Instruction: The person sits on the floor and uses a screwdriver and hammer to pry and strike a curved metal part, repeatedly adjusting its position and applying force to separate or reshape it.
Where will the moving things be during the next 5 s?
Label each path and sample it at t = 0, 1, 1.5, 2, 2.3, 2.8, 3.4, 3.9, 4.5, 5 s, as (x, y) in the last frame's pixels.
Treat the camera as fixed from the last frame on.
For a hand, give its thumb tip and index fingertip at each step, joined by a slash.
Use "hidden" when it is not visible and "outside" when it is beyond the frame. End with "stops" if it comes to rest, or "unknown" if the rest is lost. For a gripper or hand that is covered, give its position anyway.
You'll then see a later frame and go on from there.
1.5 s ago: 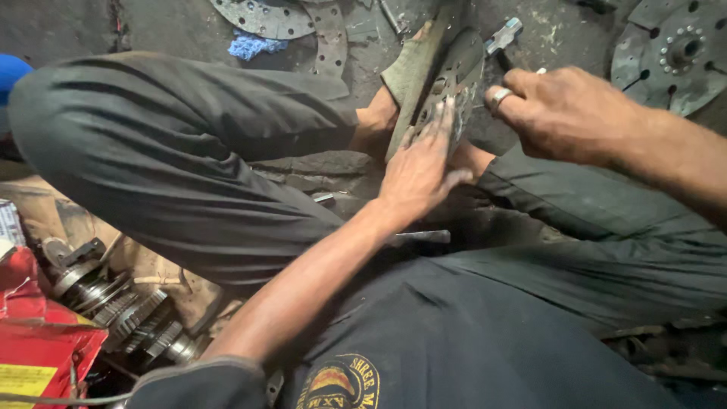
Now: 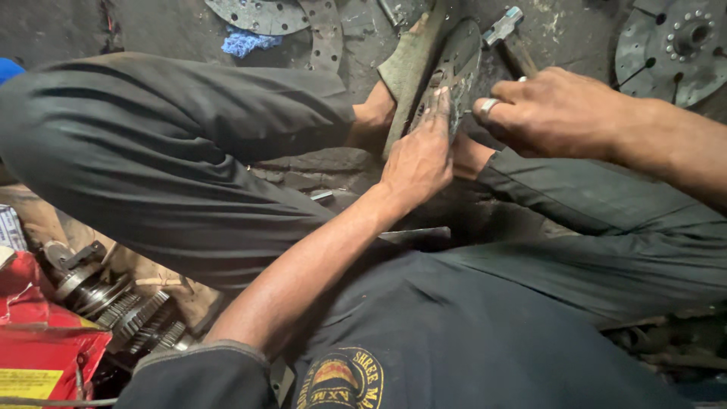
round metal clutch disc: (450, 85) (444, 88) (442, 83) (446, 86) (446, 87) (449, 80) (451, 59) (469, 50) (471, 70) (466, 70)
left hand: (441, 149)/(436, 85) (440, 152)/(433, 90) (440, 151)/(439, 98) (442, 152)/(436, 87) (445, 158)/(437, 84) (444, 154)/(442, 87) (428, 159)/(427, 157) (460, 151)/(448, 144) (464, 144)/(457, 74) (465, 152)/(458, 80)
right hand: (501, 132)/(484, 110) (487, 131)/(467, 117) (488, 125)/(457, 109) (497, 136)/(461, 112) (499, 139)/(470, 113) (483, 133)/(465, 115) (404, 122)/(401, 99) (440, 89)/(439, 65) outside/(595, 15) outside/(506, 44)

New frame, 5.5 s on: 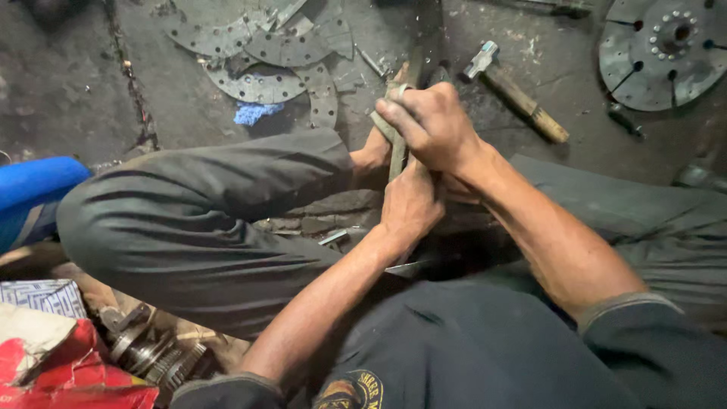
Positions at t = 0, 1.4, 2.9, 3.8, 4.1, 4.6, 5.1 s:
round metal clutch disc: (425, 153) (427, 151) (429, 110) (423, 118) (427, 119) (417, 137) (418, 118)
small green screwdriver: hidden (366, 66) (272, 29) stops
long dark-handled screwdriver: (548, 6) (548, 6) (541, 2) (547, 123) (541, 124) (489, 117) (385, 96)
left hand: (439, 182)/(431, 163) (438, 199)/(422, 165) (418, 160)/(413, 105) (432, 173)/(411, 117) (431, 177)/(414, 122) (442, 191)/(418, 127) (439, 181)/(411, 125)
right hand: (379, 106)/(393, 116) (385, 77)/(405, 98) (553, 27)/(566, 14) (603, 146)/(587, 132) (562, 129)/(562, 118) (534, 117)/(567, 106) (413, 78)/(403, 68)

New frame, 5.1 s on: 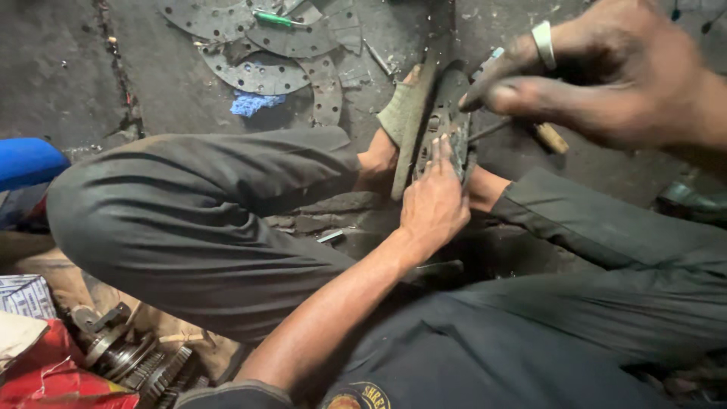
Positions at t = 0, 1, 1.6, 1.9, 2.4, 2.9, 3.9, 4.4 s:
round metal clutch disc: (446, 131) (471, 133) (454, 130) (434, 143) (427, 140) (445, 142) (451, 150) (450, 148)
long dark-handled screwdriver: (500, 125) (559, 135) (588, 111) (583, 100) (567, 99) (569, 106) (585, 90) (591, 97)
left hand: (465, 196)/(439, 137) (459, 193)/(460, 116) (435, 191)/(434, 137) (420, 192)/(415, 170) (430, 154)/(417, 145) (428, 186)/(430, 146) (422, 188)/(439, 151) (423, 187)/(437, 149)
right hand: (495, 99)/(475, 85) (722, 87)/(654, 133) (709, 58)/(661, 98) outside/(714, 113) outside/(720, 114) outside/(696, 112) (667, 105)/(638, 138) (660, 104)/(629, 137)

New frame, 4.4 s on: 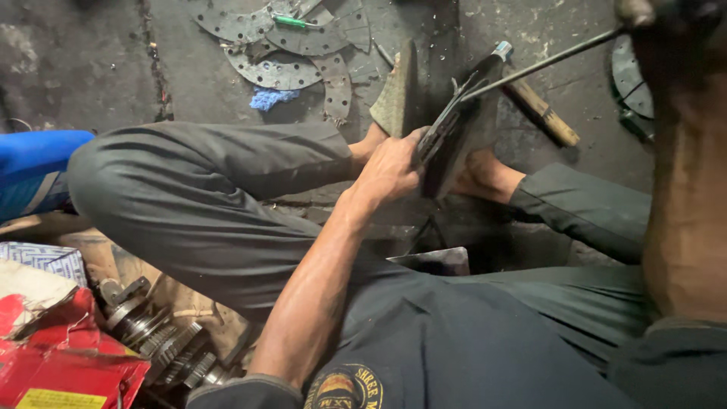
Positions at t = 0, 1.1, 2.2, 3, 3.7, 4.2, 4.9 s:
round metal clutch disc: (443, 125) (446, 118) (431, 117) (429, 120) (435, 123) (427, 120) (438, 125)
long dark-handled screwdriver: (562, 55) (474, 74) (506, 51) (476, 75) (481, 81) (485, 86) (528, 147)
curved perforated clutch lining piece: hidden (466, 108) (460, 115) (461, 121) (465, 126) (456, 120) (460, 131)
left hand: (417, 164)/(430, 127) (415, 170)/(433, 129) (412, 162)/(420, 127) (410, 166)/(424, 124) (411, 172)/(423, 120) (405, 168)/(415, 122) (415, 167)/(416, 148)
right hand: (617, 47)/(596, 87) (573, 21)/(566, 63) outside/(594, 19) outside/(530, 20) unknown

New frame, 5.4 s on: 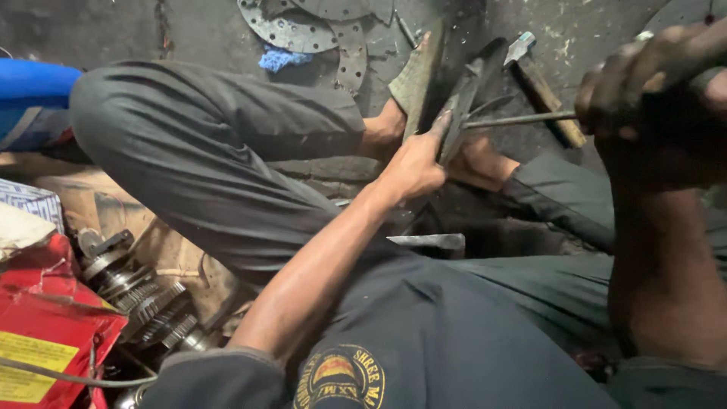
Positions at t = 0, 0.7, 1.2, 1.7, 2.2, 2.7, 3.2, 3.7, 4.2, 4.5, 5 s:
round metal clutch disc: (457, 114) (440, 111) (429, 106) (440, 106) (428, 120) (427, 103) (427, 87) (422, 101) (375, 104) (415, 100) (421, 101)
long dark-handled screwdriver: (548, 117) (636, 136) (447, 110) (460, 111) hidden hidden hidden (446, 134) (434, 98) (425, 74) (408, 25)
curved perforated clutch lining piece: (486, 108) (464, 94) hidden hidden hidden hidden hidden hidden hidden outside outside
left hand: (434, 169)/(446, 108) (422, 154)/(433, 98) (415, 150)/(426, 109) (443, 120)/(438, 93) (433, 131)/(418, 87) (410, 87)/(398, 61) (415, 110)/(408, 96) (415, 125)/(408, 104) (378, 101)/(355, 81) (396, 129)/(378, 100) (393, 141)/(391, 126)
right hand: (717, 93)/(650, 104) (474, 111)/(475, 74) (443, 139)/(456, 122) (467, 129)/(464, 110) (470, 90)/(466, 82) (454, 56)/(454, 60) (449, 116)/(443, 119) (465, 163)/(453, 159) (496, 169)/(493, 165) outside outside

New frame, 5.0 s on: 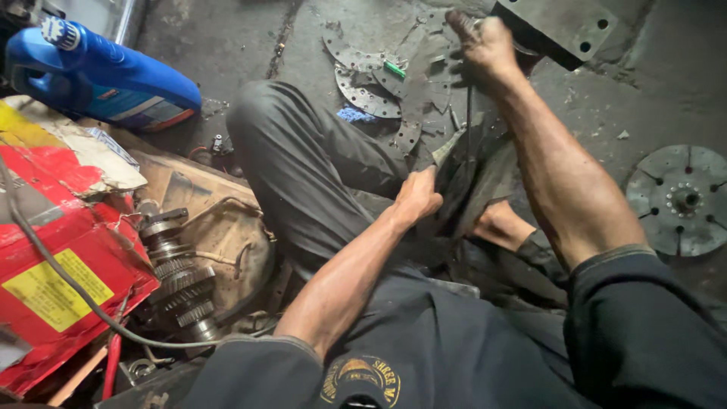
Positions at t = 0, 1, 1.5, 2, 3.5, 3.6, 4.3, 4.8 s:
round metal clutch disc: (454, 176) (486, 173) (488, 176) (489, 173) (483, 171) stops
small green screwdriver: (394, 69) (394, 69) (394, 69) (394, 69) hidden (421, 46) (544, 54) (550, 60)
long dark-handled screwdriver: (469, 108) (554, 201) (505, 232) (520, 235) (598, 167) (596, 162) (626, 160) (626, 160)
wooden-handled hammer: (580, 147) (580, 147) (580, 147) (580, 147) (580, 147) (580, 147) (603, 126) (611, 122)
curved perforated clutch lining piece: (418, 85) (409, 105) stops
left hand: (430, 195)/(429, 184) (466, 186)/(474, 171) (466, 187)/(473, 162) (469, 189)/(476, 151) (405, 66)/(388, 61) (412, 63)/(396, 62) (499, 96)/(493, 89) (503, 104)/(497, 92)
right hand: (449, 22)/(461, 54) (603, 224)/(591, 214) (500, 280)/(498, 262) (514, 283)/(524, 255) (588, 195)/(599, 195) (584, 189)/(599, 188) (547, 201)/(565, 191) (549, 197)/(568, 192)

